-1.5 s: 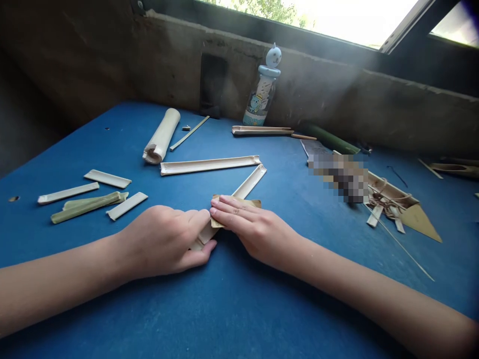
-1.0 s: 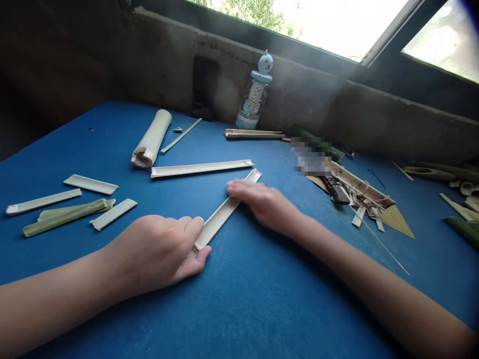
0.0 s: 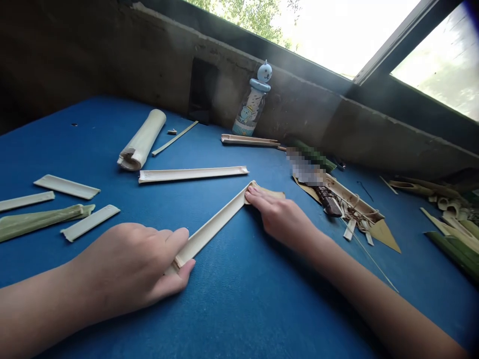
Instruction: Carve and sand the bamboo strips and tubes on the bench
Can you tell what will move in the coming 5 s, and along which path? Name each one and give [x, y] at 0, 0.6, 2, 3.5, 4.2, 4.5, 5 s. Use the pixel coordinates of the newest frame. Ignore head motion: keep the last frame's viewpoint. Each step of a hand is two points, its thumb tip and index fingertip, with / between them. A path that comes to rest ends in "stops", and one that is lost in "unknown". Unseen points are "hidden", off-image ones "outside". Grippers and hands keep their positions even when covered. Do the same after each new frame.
long split bamboo strip: [216, 222] [217, 219] [207, 209] [214, 217] [213, 218] [214, 219] [217, 212]
sandpaper piece with tan backing: [265, 196] [259, 197] [254, 185] [257, 186] [249, 199] [248, 207] [261, 181]
left hand: [187, 256]/[173, 258] [186, 254]/[173, 264] [197, 234]/[168, 244] [195, 275]/[174, 265] [197, 277]/[183, 271] [199, 278]/[181, 273] [194, 276]/[178, 269]
right hand: [263, 210]/[238, 202] [259, 207]/[234, 201] [269, 189]/[249, 187] [260, 191]/[241, 195] [268, 200]/[242, 194] [265, 207]/[242, 207] [269, 198]/[245, 193]

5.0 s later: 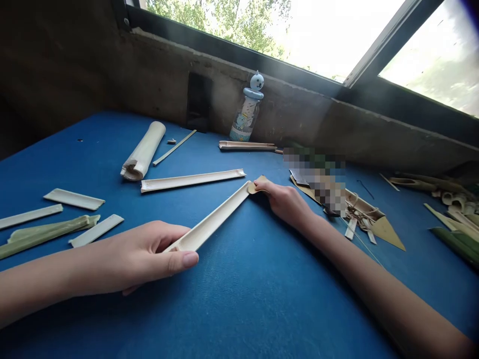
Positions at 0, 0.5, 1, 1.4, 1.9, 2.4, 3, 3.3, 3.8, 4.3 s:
long split bamboo strip: [216, 217] [216, 222] [216, 226] [221, 230] [223, 228] [226, 230] [223, 226] [225, 225] [222, 224] [208, 198]
sandpaper piece with tan backing: [259, 185] [251, 196] [219, 252] [221, 250] [263, 181] [222, 229] [250, 184] [217, 227] [219, 214] [250, 182]
right hand: [268, 202]/[244, 198] [265, 200]/[241, 193] [231, 262]/[203, 255] [221, 276]/[203, 269] [259, 187]/[248, 175] [237, 234]/[207, 232] [253, 201]/[231, 193] [232, 235]/[198, 232] [230, 226]/[200, 212] [253, 198]/[236, 180]

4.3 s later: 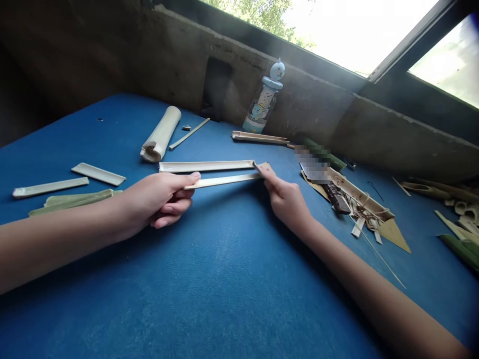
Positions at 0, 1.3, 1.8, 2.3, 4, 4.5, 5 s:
long split bamboo strip: [225, 181] [229, 184] [233, 190] [238, 190] [238, 158] [229, 93] [232, 115]
sandpaper piece with tan backing: [263, 171] [257, 170] [249, 177] [226, 206] [277, 198] [307, 209] outside
left hand: [205, 173]/[176, 198] [209, 204]/[190, 227] [222, 215]/[219, 223] [223, 211]/[214, 239] [199, 205]/[197, 228] [180, 177]/[183, 207] [183, 180]/[187, 206]
right hand: [264, 187]/[249, 168] [264, 192]/[240, 169] [260, 194]/[236, 179] [250, 217]/[217, 207] [270, 207]/[250, 199] [292, 213]/[275, 198] unknown

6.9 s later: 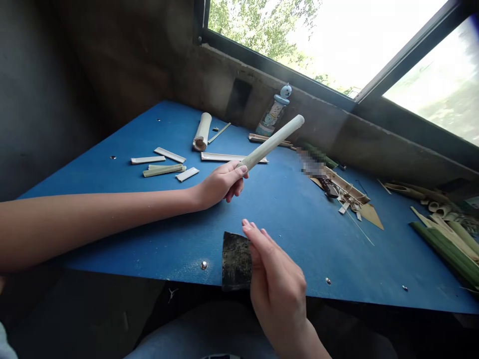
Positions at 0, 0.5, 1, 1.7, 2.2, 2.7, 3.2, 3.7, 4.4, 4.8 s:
long split bamboo strip: [271, 144] [269, 147] [268, 155] [261, 192] [266, 187] [265, 190] [273, 189] [271, 190] [264, 190] [268, 179]
sandpaper piece with tan backing: [238, 261] [206, 252] [241, 254] [275, 174] [262, 188] [281, 174] [266, 189] [261, 193] [271, 182] [278, 175]
left hand: [254, 168]/[252, 174] [254, 168]/[252, 175] [257, 175]/[252, 182] [245, 207]/[229, 210] [252, 201]/[232, 210] [252, 202]/[233, 211] [250, 204]/[236, 213] [249, 204]/[236, 211] [245, 201]/[231, 208] [249, 198]/[236, 196]
right hand: [257, 250]/[240, 231] [178, 292]/[160, 274] [283, 266]/[258, 244] [272, 176]/[262, 171] [259, 190]/[247, 187] [272, 177]/[261, 179] [263, 194]/[251, 195] [254, 199]/[241, 198] [262, 186]/[251, 185] [268, 181]/[257, 180]

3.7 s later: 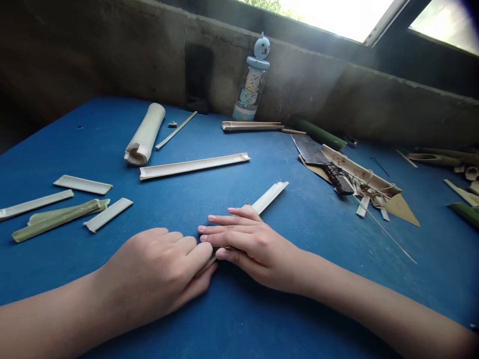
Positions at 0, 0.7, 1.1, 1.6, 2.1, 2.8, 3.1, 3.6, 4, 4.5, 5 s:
long split bamboo strip: [249, 218] [239, 218] [244, 199] [238, 209] [239, 216] [234, 218] [237, 214] [239, 213] stops
sandpaper piece with tan backing: [231, 229] [248, 205] [259, 187] [265, 183] [269, 181] [267, 183] [269, 180] [264, 182] [259, 189] [247, 196] [239, 214]
left hand: [210, 257]/[194, 267] [206, 248]/[187, 260] [211, 245]/[197, 235] [206, 245]/[198, 237] [205, 271]/[216, 260] [210, 283]/[197, 270] [211, 283]/[212, 251] [206, 278]/[211, 253] [203, 276]/[210, 256] [200, 268]/[209, 255] [202, 270]/[209, 259]
right hand: [217, 249]/[199, 244] [235, 213]/[218, 213] [245, 199]/[230, 199] [256, 184]/[243, 181] [260, 185]/[250, 184] [260, 185]/[250, 185] [264, 182]/[254, 182] [251, 194]/[236, 191] [250, 198]/[233, 194] [242, 209]/[224, 208] [222, 236]/[197, 232]

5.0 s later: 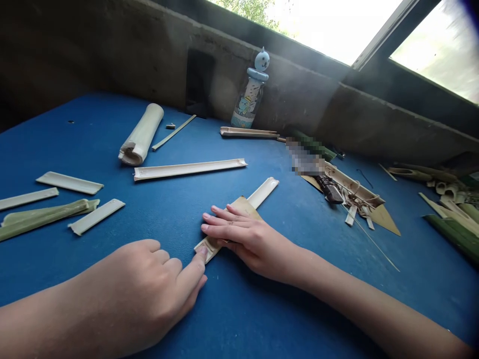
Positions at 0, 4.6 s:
right hand: [219, 242]/[193, 238] [228, 247]/[204, 237]

